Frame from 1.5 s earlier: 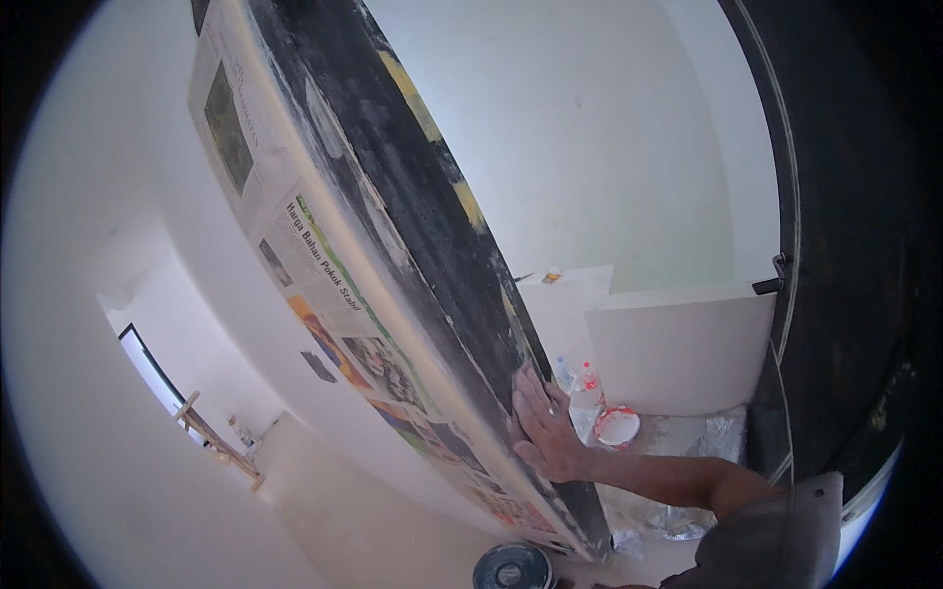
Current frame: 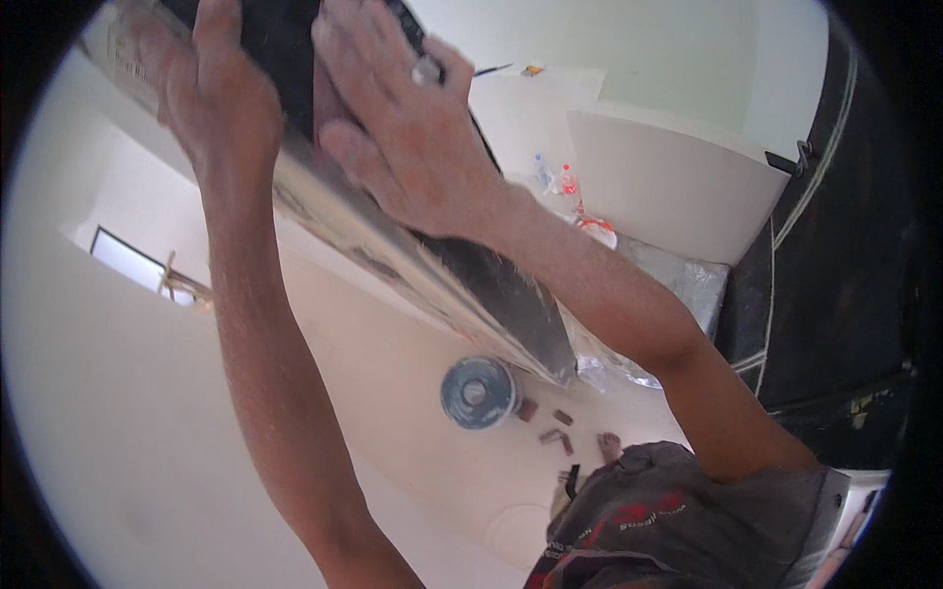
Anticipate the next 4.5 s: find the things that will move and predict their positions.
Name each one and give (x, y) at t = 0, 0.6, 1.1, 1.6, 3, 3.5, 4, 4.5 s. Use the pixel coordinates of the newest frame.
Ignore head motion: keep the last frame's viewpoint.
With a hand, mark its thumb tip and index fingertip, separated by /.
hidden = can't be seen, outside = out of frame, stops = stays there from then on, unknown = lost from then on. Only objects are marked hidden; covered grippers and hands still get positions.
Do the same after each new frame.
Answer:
folded reddish-brown sandpaper: (336, 96) (444, 254) (472, 281) (483, 236) hidden hidden hidden hidden
left hand: outside (213, 26)/(181, 29) (215, 40)/(209, 26) unknown
right hand: (347, 173)/(345, 81) (449, 285)/(471, 216) (468, 308)/(498, 258) (452, 288)/(509, 228) unknown

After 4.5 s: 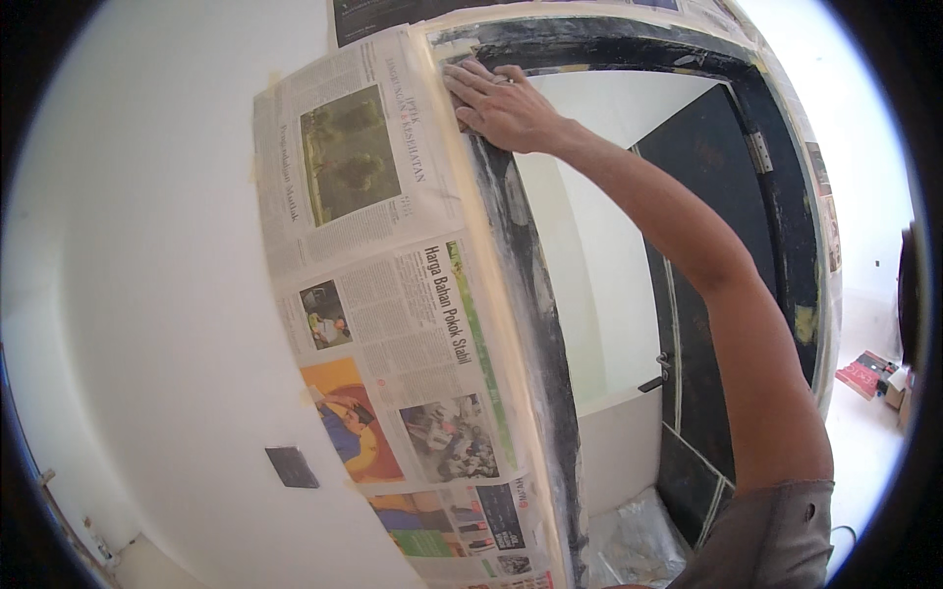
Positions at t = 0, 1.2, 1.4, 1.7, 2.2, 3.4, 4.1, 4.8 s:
folded reddish-brown sandpaper: (461, 94) (530, 265) (543, 420) (570, 519) (586, 467) outside outside outside
right hand: (456, 97)/(447, 64) (537, 303)/(526, 262) (548, 444)/(534, 411) (581, 531)/(562, 514) (584, 440)/(612, 396) outside (624, 587)/(627, 584) (649, 586)/(650, 570)

